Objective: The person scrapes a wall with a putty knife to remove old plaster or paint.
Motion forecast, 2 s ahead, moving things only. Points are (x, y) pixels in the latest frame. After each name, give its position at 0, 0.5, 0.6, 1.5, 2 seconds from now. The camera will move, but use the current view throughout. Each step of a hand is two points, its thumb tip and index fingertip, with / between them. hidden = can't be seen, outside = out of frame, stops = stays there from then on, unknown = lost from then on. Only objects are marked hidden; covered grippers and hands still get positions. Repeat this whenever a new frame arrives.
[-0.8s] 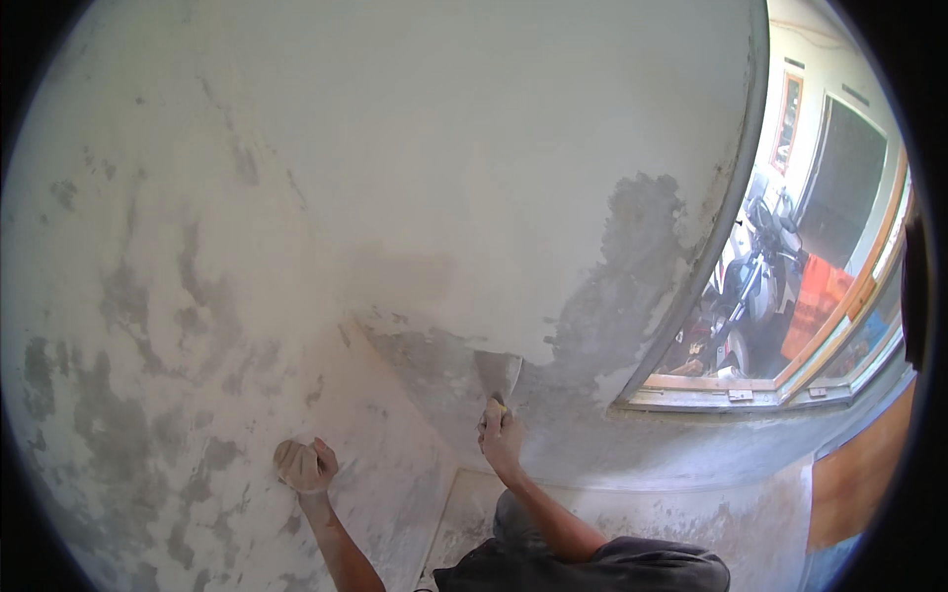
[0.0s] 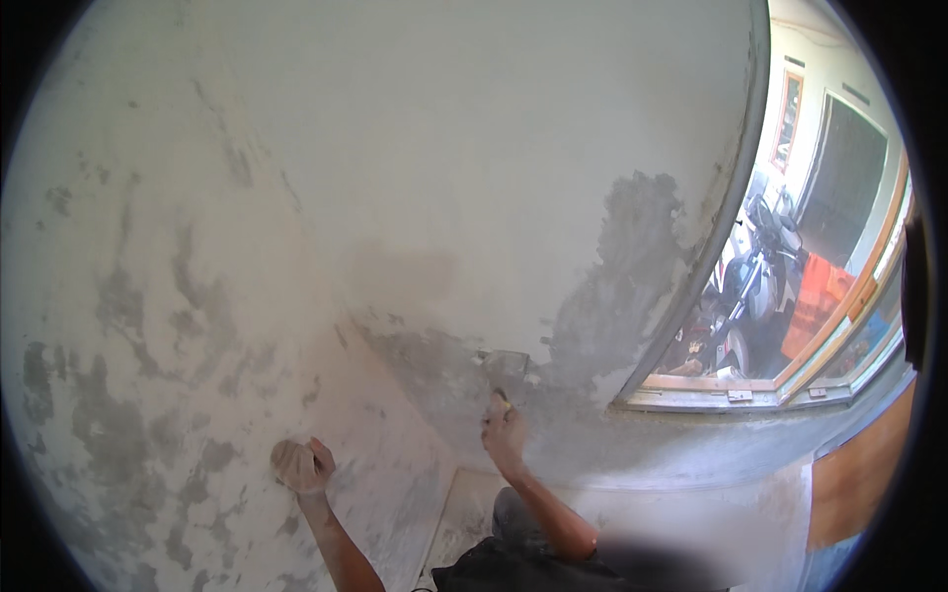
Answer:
metal putty knife with yellow and black handle: (502, 380) (504, 345) (509, 342) (531, 387) (534, 384)
right hand: (496, 402)/(493, 425) (496, 374)/(496, 402) (497, 369)/(495, 398) (526, 402)/(526, 427) (529, 408)/(523, 434)

